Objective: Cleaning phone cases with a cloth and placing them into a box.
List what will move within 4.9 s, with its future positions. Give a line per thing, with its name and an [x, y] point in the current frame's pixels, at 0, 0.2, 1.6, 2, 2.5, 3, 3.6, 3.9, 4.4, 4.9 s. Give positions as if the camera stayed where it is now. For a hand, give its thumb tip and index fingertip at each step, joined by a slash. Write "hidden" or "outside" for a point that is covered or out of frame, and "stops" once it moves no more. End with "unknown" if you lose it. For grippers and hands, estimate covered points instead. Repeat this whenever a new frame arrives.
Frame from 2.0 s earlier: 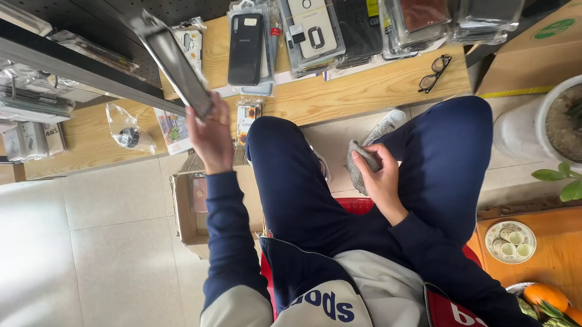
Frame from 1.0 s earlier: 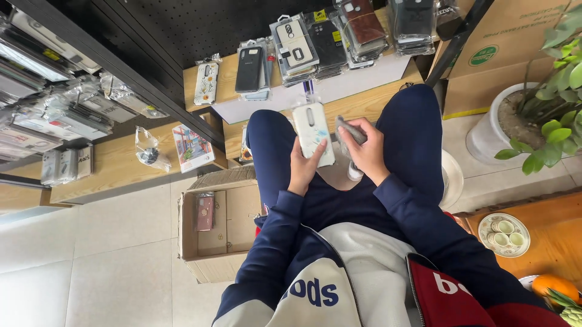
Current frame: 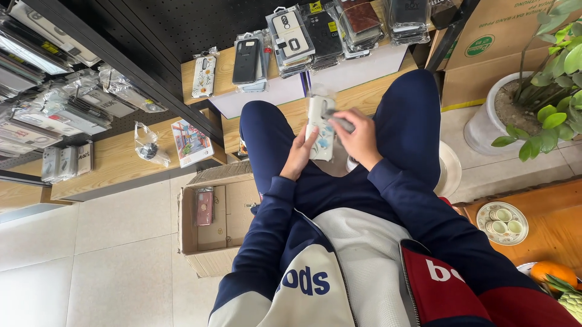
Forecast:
white floral phone case in clear sleeve: [321, 128] [329, 132] [308, 123] [324, 130] [327, 135] [327, 135] [326, 137] [322, 132] [327, 137] [321, 131]
grey cleaning cloth: [340, 124] [351, 117] [329, 140] [343, 124] [351, 118] [347, 119] [346, 119] [333, 134] [341, 123] [331, 135]
left hand: [323, 126]/[318, 115] [331, 129]/[327, 119] [301, 118]/[306, 118] [324, 122]/[325, 121] [324, 125]/[331, 131] [336, 127]/[334, 129] [323, 126]/[332, 135] [315, 114]/[329, 124] [330, 118]/[336, 130] [305, 117]/[316, 125]
right hand: [332, 122]/[333, 117] [342, 113]/[345, 109] [317, 144]/[316, 139] [330, 124]/[334, 118] [342, 114]/[345, 110] [335, 115]/[341, 111] [335, 115]/[340, 111] [321, 132]/[321, 127] [329, 122]/[332, 116] [318, 137]/[318, 130]

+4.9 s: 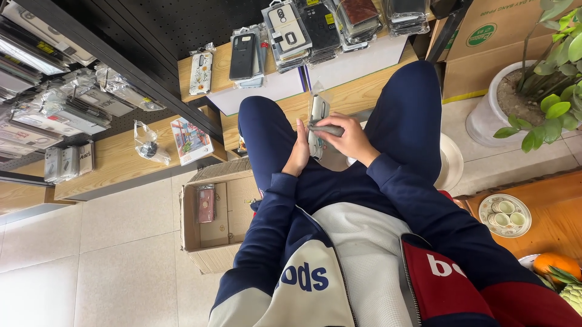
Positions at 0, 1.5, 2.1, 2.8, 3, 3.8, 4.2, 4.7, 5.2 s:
white floral phone case in clear sleeve: [317, 126] [312, 122] [317, 125] [307, 119] [297, 118] [310, 119] [308, 120] stops
grey cleaning cloth: [327, 130] [323, 138] [335, 123] [331, 127] [328, 130] [342, 117] [337, 119] stops
left hand: [300, 113]/[313, 120] [295, 102]/[313, 114] [319, 116]/[313, 119] [300, 116]/[299, 115] [291, 114]/[294, 114] [297, 118]/[308, 118] [297, 121]/[307, 121] [290, 118]/[303, 118] [294, 117]/[305, 118]
right hand: [315, 133]/[314, 125] [309, 143]/[308, 138] [322, 123]/[322, 117] [319, 128]/[319, 122] [314, 134]/[314, 128] [329, 114]/[331, 109] [324, 119]/[326, 114] stops

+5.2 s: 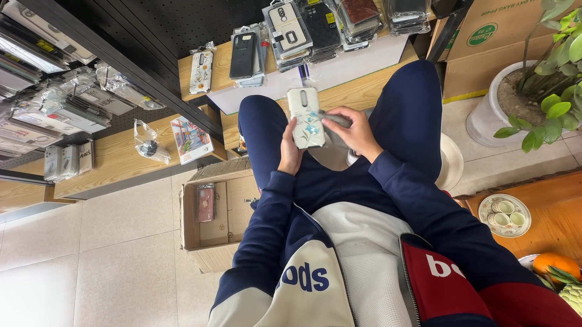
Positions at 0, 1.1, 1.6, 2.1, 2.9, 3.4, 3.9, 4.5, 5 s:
white floral phone case in clear sleeve: [306, 117] [324, 124] [323, 123] [319, 122] [326, 124] [326, 125] [312, 118] [295, 115] [305, 117]
grey cleaning cloth: [336, 122] [348, 110] [351, 110] [353, 108] [353, 109] [350, 108] [327, 129] [326, 131] [333, 122]
left hand: [295, 116]/[305, 117] [324, 122]/[321, 119] [318, 128]/[326, 118] [320, 126]/[319, 117] [331, 131]/[328, 120] [331, 132]/[327, 122] [304, 108]/[312, 111] [280, 114]/[297, 110] [289, 116]/[304, 115]
right hand: [323, 121]/[325, 114] [339, 106]/[342, 102] [342, 103]/[345, 100] [348, 100]/[349, 97] [345, 100]/[348, 97] [340, 102]/[344, 98] [317, 129]/[316, 123] [317, 131]/[314, 127] [321, 120]/[324, 115]

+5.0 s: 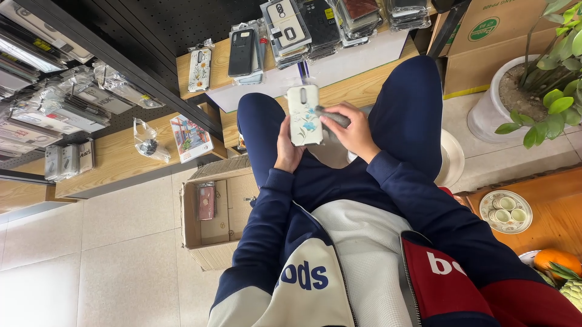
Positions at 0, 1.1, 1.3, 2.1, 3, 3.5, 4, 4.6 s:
white floral phone case in clear sleeve: [305, 114] [300, 112] [311, 117] [309, 114] [318, 122] [320, 125] [322, 128] [317, 122]
grey cleaning cloth: [333, 119] [331, 120] [338, 114] [342, 113] [338, 116] [340, 114] [342, 111] [327, 127]
left hand: [288, 113]/[303, 113] [284, 113]/[299, 115] [294, 116]/[308, 119] [292, 113]/[304, 113] [309, 116]/[324, 120] [305, 114]/[324, 120] [309, 115]/[327, 120] [302, 108]/[322, 112]
right hand: [320, 118]/[323, 113] [318, 122]/[321, 116] [327, 110]/[329, 106] [330, 108]/[333, 103] [326, 113]/[328, 107] [329, 110]/[331, 105] [330, 107]/[333, 103] [315, 127]/[313, 122]

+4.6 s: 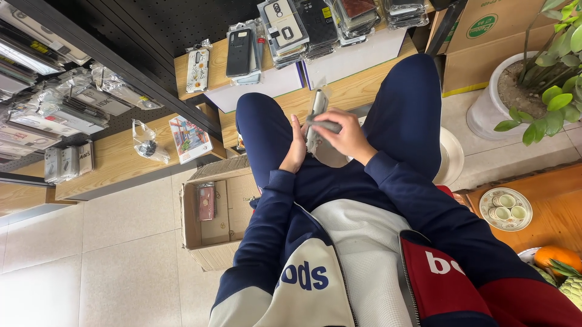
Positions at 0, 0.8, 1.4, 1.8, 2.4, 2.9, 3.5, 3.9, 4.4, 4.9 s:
grey cleaning cloth: [326, 126] [322, 133] [345, 106] [346, 106] [341, 111] [329, 120] [334, 116] [328, 123] [345, 109] [327, 125]
left hand: [299, 108]/[320, 112] [285, 105]/[307, 107] [330, 131]/[327, 120] [326, 130]/[325, 117] [301, 115]/[323, 119] [306, 108]/[326, 115] [303, 110]/[324, 115] [310, 107]/[317, 107] [323, 111]/[327, 116] [306, 106]/[312, 111]
right hand: [313, 127]/[311, 122] [309, 136]/[307, 131] [335, 101]/[338, 96] [338, 100]/[341, 98] [327, 108]/[331, 103] [316, 121]/[318, 115] [321, 117]/[324, 110] [314, 125]/[315, 118] [335, 104]/[337, 100] [313, 126]/[315, 119]

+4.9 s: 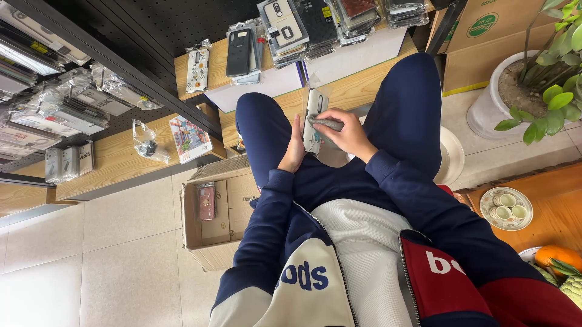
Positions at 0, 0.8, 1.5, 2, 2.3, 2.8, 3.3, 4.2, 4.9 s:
white floral phone case in clear sleeve: [314, 121] [320, 122] [315, 124] [313, 123] [304, 117] [323, 126] [324, 128] [325, 128] [317, 121]
grey cleaning cloth: [327, 124] [340, 112] [341, 111] [345, 110] [336, 113] [347, 107] [340, 111] [345, 107] [341, 111]
left hand: [306, 105]/[312, 110] [316, 117]/[318, 117] [321, 119]/[312, 110] [320, 120]/[307, 109] [307, 113]/[300, 110] [328, 125]/[327, 122] [330, 130]/[329, 121] [326, 129]/[327, 119] [315, 116]/[312, 106]
right hand: [313, 125]/[315, 118] [326, 108]/[330, 103] [328, 106]/[332, 101] [333, 104]/[336, 99] [323, 110]/[326, 105] [338, 103]/[342, 99] [328, 108]/[330, 103] [334, 102]/[338, 99] [328, 108]/[333, 102]

